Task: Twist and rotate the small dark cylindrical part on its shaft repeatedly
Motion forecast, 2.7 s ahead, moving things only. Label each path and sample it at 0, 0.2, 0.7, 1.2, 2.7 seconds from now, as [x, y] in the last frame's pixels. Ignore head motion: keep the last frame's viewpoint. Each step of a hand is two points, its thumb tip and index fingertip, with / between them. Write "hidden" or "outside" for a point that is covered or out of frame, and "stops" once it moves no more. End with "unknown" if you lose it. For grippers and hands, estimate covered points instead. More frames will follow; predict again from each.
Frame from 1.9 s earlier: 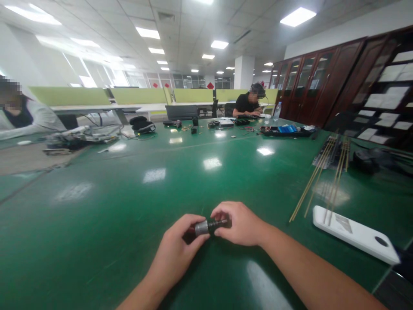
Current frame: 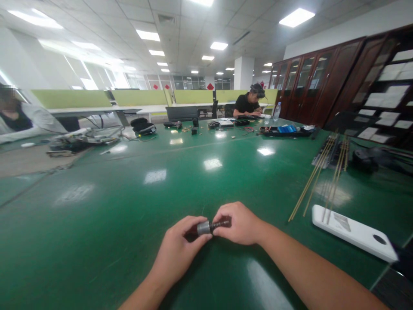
left hand: [208, 234]/[208, 225] [207, 234]/[207, 224] [207, 232]/[206, 222] [207, 231]/[205, 220] [204, 228]/[202, 217]
right hand: [215, 232]/[213, 228] [215, 233]/[214, 228] [215, 230]/[215, 227] [217, 226]/[216, 225] [222, 220]/[221, 219]

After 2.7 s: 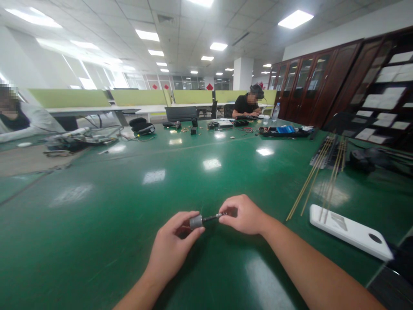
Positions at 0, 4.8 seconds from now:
right hand: [221, 220]/[220, 219] [219, 242]/[209, 228]

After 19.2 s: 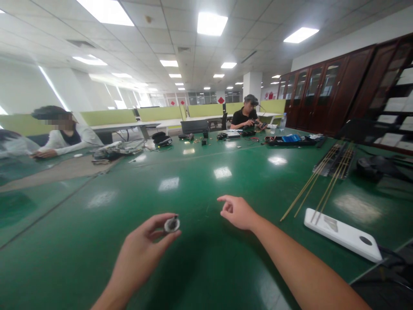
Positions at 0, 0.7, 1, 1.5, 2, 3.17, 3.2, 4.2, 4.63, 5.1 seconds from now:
right hand: [223, 214]/[216, 202] [219, 225]/[212, 211] [217, 224]/[211, 214] [215, 224]/[210, 217] [216, 224]/[210, 216] [214, 224]/[209, 217] [214, 224]/[209, 217] [214, 221]/[211, 221] stops

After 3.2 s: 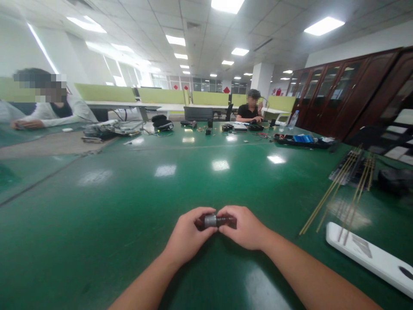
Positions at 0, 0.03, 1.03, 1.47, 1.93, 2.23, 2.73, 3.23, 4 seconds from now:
right hand: [222, 230]/[216, 220] [222, 229]/[216, 220] [222, 226]/[218, 224] [222, 225]/[219, 223] [222, 228]/[219, 226] [223, 227]/[220, 225] [225, 227]/[222, 225] [225, 225]/[222, 223] [225, 221]/[223, 219]

